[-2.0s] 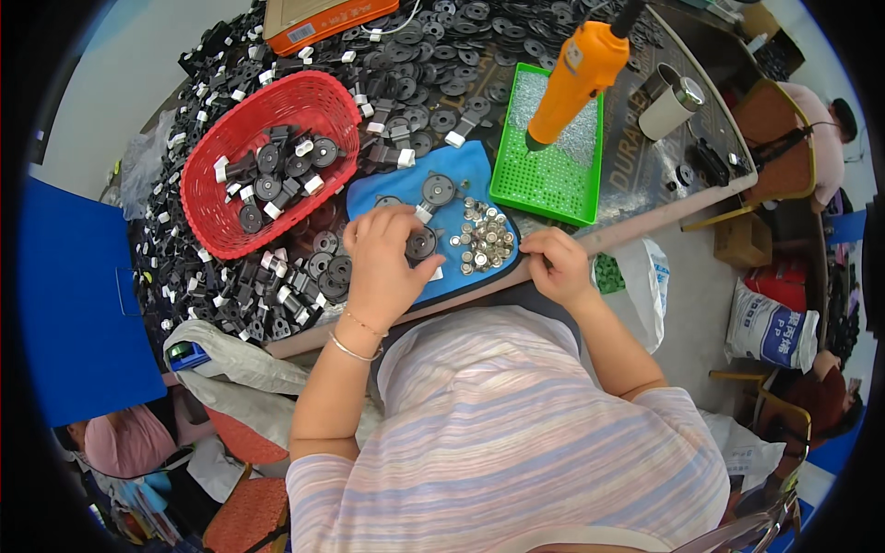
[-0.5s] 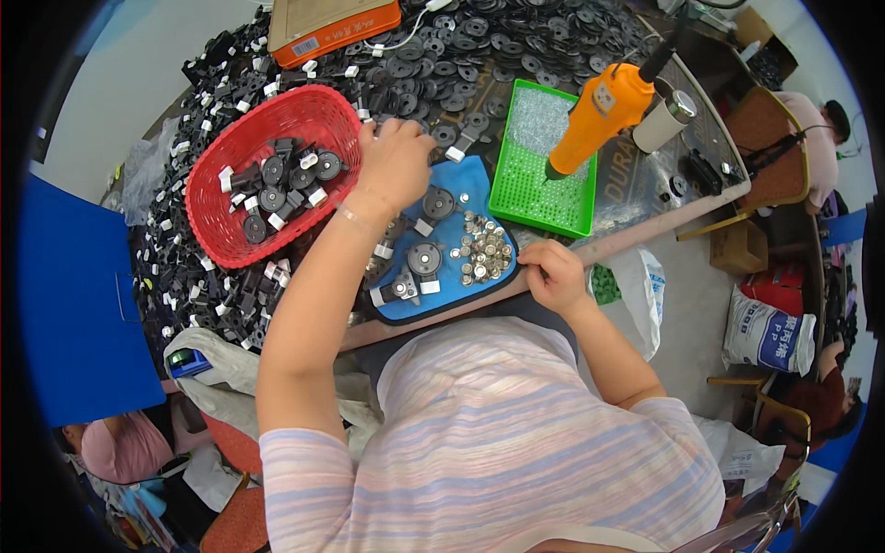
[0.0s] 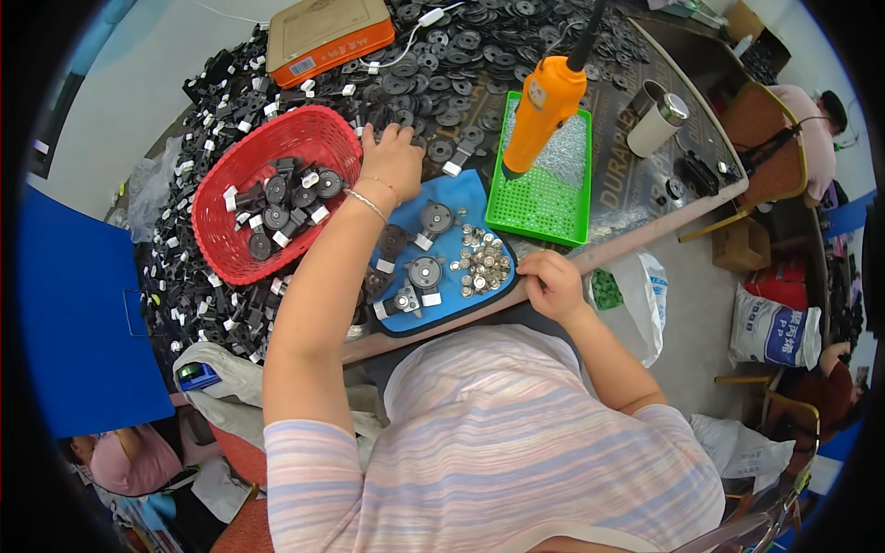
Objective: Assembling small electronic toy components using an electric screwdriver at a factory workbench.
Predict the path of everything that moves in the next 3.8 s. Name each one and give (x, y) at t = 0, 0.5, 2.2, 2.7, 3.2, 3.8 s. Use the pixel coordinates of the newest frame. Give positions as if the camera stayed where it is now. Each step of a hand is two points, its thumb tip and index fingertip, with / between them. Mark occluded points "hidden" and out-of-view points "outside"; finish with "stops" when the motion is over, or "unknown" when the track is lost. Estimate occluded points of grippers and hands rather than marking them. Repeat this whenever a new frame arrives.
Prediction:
black plastic cover disc: hidden (421, 159) (403, 302) stops
left hand: (409, 173)/(416, 159) (428, 178)/(434, 142) (417, 324)/(397, 286) (412, 320)/(398, 288) (411, 319)/(396, 289) (353, 324)/(337, 293)

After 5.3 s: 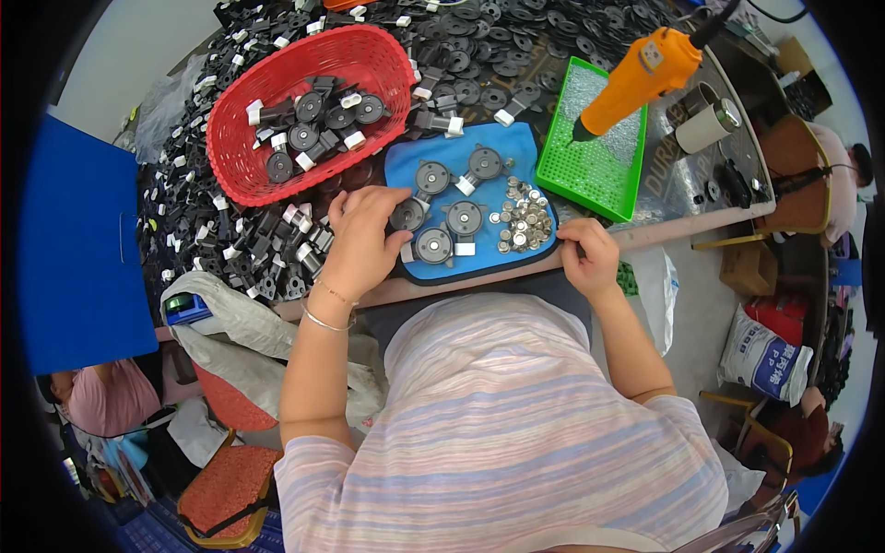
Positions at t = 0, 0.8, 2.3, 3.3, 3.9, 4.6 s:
orange electric screwdriver: (637, 83) (637, 83) (663, 123) (587, 98) (553, 96) (649, 133)
left hand: (403, 239)/(408, 194) (405, 238)/(406, 201) (490, 191)/(484, 159) (497, 195)/(495, 163) (495, 188)/(499, 157) (488, 194)/(489, 158)
right hand: (571, 237)/(565, 234) (617, 192)/(666, 159) (621, 114)/(637, 99) (521, 114)/(535, 87) (501, 133)/(508, 89) (593, 134)/(608, 113)

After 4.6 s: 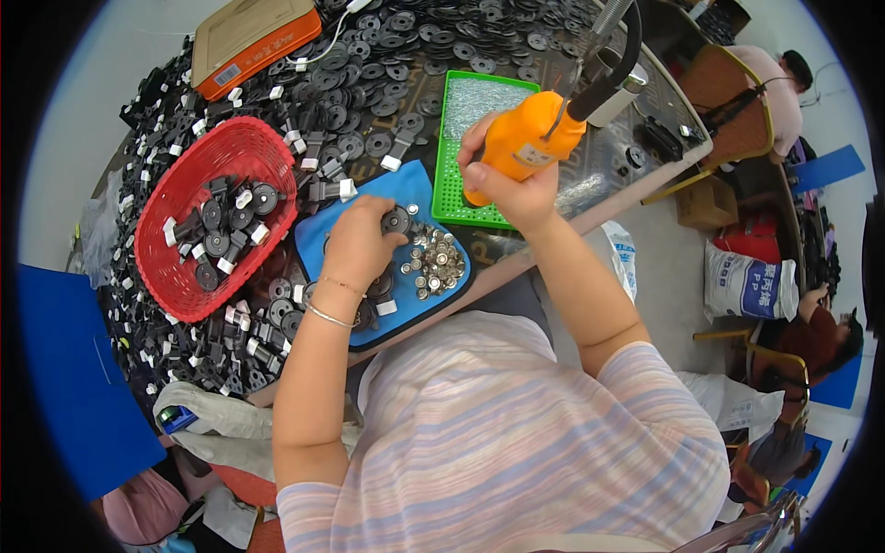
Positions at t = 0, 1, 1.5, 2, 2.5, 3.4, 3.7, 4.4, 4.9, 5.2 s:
orange electric screwdriver: (526, 141) (524, 129) (424, 125) (404, 128) (392, 133) (513, 103) (510, 100) (453, 140) (392, 157) (415, 148)
right hand: (462, 166)/(473, 136) (458, 157)/(466, 125) (362, 175)/(366, 138) (349, 183)/(350, 143) (346, 188)/(342, 144) (458, 122)/(468, 99) (455, 120)/(465, 98) (382, 187)/(388, 147) (341, 211)/(341, 162) (350, 202)/(354, 165)

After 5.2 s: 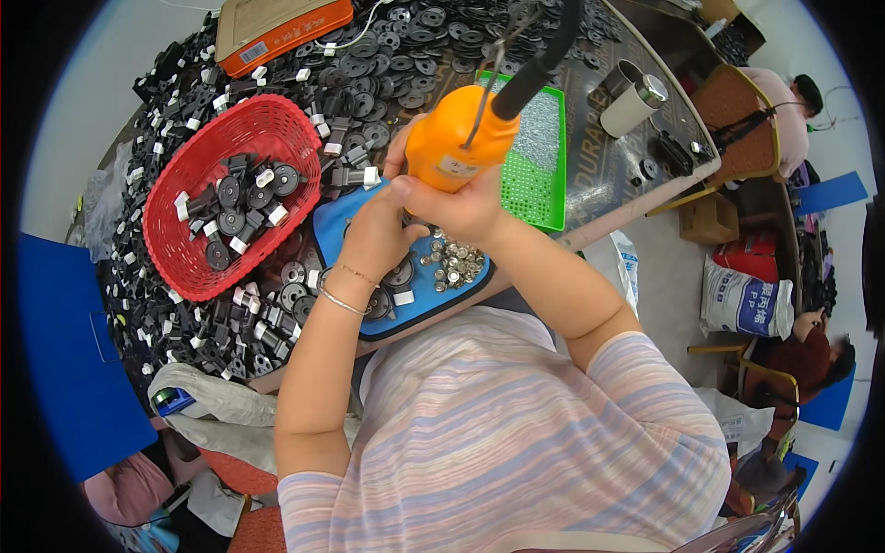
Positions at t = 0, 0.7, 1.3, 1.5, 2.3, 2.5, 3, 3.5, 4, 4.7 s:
orange electric screwdriver: (459, 140) (543, 155) (537, 164) (523, 163) (406, 147) (402, 146) (540, 100) (552, 101) (546, 99) (512, 176)
black round toy assembly with white tab: (415, 210) (411, 208) (411, 208) (411, 208) (411, 208) (411, 208) (411, 209) (409, 209) (409, 209) (282, 143)
left hand: (423, 223)/(418, 193) (412, 233)/(408, 224) (413, 233)/(404, 226) (415, 233)/(405, 224) (422, 214)/(422, 176) (426, 220)/(419, 177) (419, 234)/(414, 193) (417, 233)/(412, 192) (419, 229)/(410, 189) (403, 285)/(382, 249)
right hand: (390, 186)/(397, 150) (457, 183)/(467, 148) (454, 190)/(464, 155) (443, 192)/(451, 156) (367, 191)/(363, 148) (366, 191)/(361, 149) (467, 133)/(475, 98) (504, 109)/(517, 90) (499, 108)/(512, 93) (445, 218)/(445, 176)

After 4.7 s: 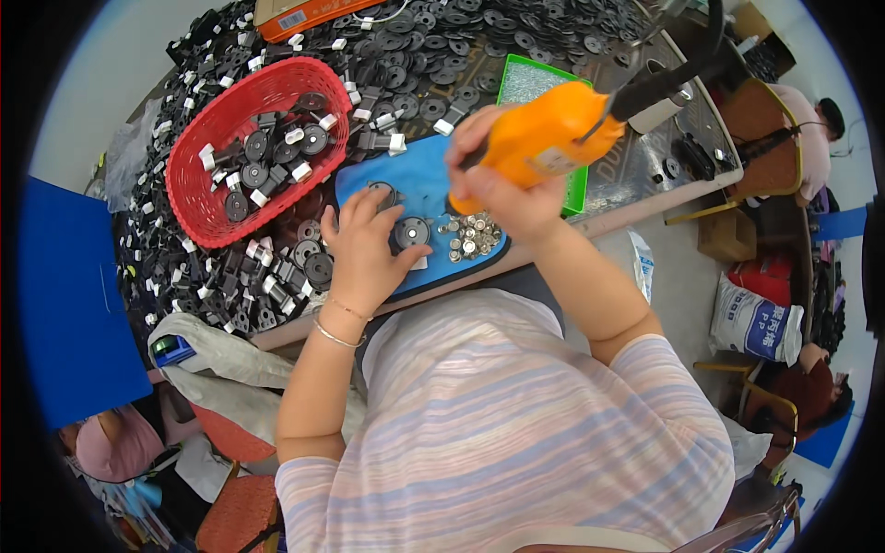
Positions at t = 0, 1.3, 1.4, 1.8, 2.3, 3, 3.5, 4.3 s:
orange electric screwdriver: (536, 141) (604, 111) (630, 119) (635, 129) (634, 129) (568, 145) (450, 154) (612, 119)
black round toy assembly with white tab: (411, 234) (412, 233) (413, 233) (428, 235) stops
left hand: (419, 255)/(401, 216) (418, 255)/(404, 220) (420, 255)/(406, 222) (436, 255)/(419, 223) (433, 253)/(415, 223) (436, 254)/(418, 223) (439, 247)/(422, 211) (439, 252)/(423, 220)
right hand: (468, 175)/(471, 136) (541, 133)/(547, 97) (576, 126)/(586, 99) (588, 127)/(599, 107) (589, 126)/(600, 109) (492, 173)/(500, 139) (389, 211)/(390, 169) (544, 130)/(556, 101)

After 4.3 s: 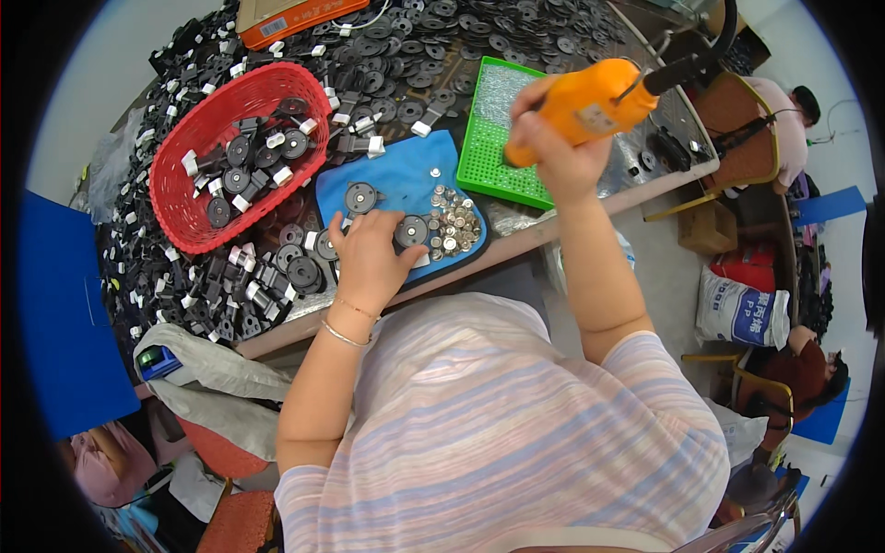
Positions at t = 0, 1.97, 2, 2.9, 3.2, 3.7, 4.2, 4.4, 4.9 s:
orange electric screwdriver: (584, 108) (579, 132) (565, 136) (486, 142) (573, 128) (581, 130) (631, 125) (619, 123) (606, 117)
black round toy assembly with white tab: (411, 231) (411, 235) (411, 235) (409, 235) (324, 144) (266, 148) stops
black round toy assembly with white tab: (361, 198) (361, 198) (361, 198) (361, 198) (361, 198) (362, 198) (358, 199) (378, 202) (392, 213)
left hand: (420, 251)/(403, 220) (417, 254)/(402, 222) (418, 254)/(402, 221) (418, 250)/(405, 209) (331, 189)/(301, 135) (374, 223)/(352, 184) (366, 222)/(352, 177) (381, 226)/(371, 179) (398, 242)/(384, 191)
right hand: (518, 121)/(529, 94) (518, 154)/(521, 124) (497, 165)/(501, 133) (417, 218)/(408, 174) (552, 154)/(532, 117) (549, 148)/(548, 115) (590, 119)/(606, 102) (575, 117)/(590, 100) (564, 115)/(575, 98)

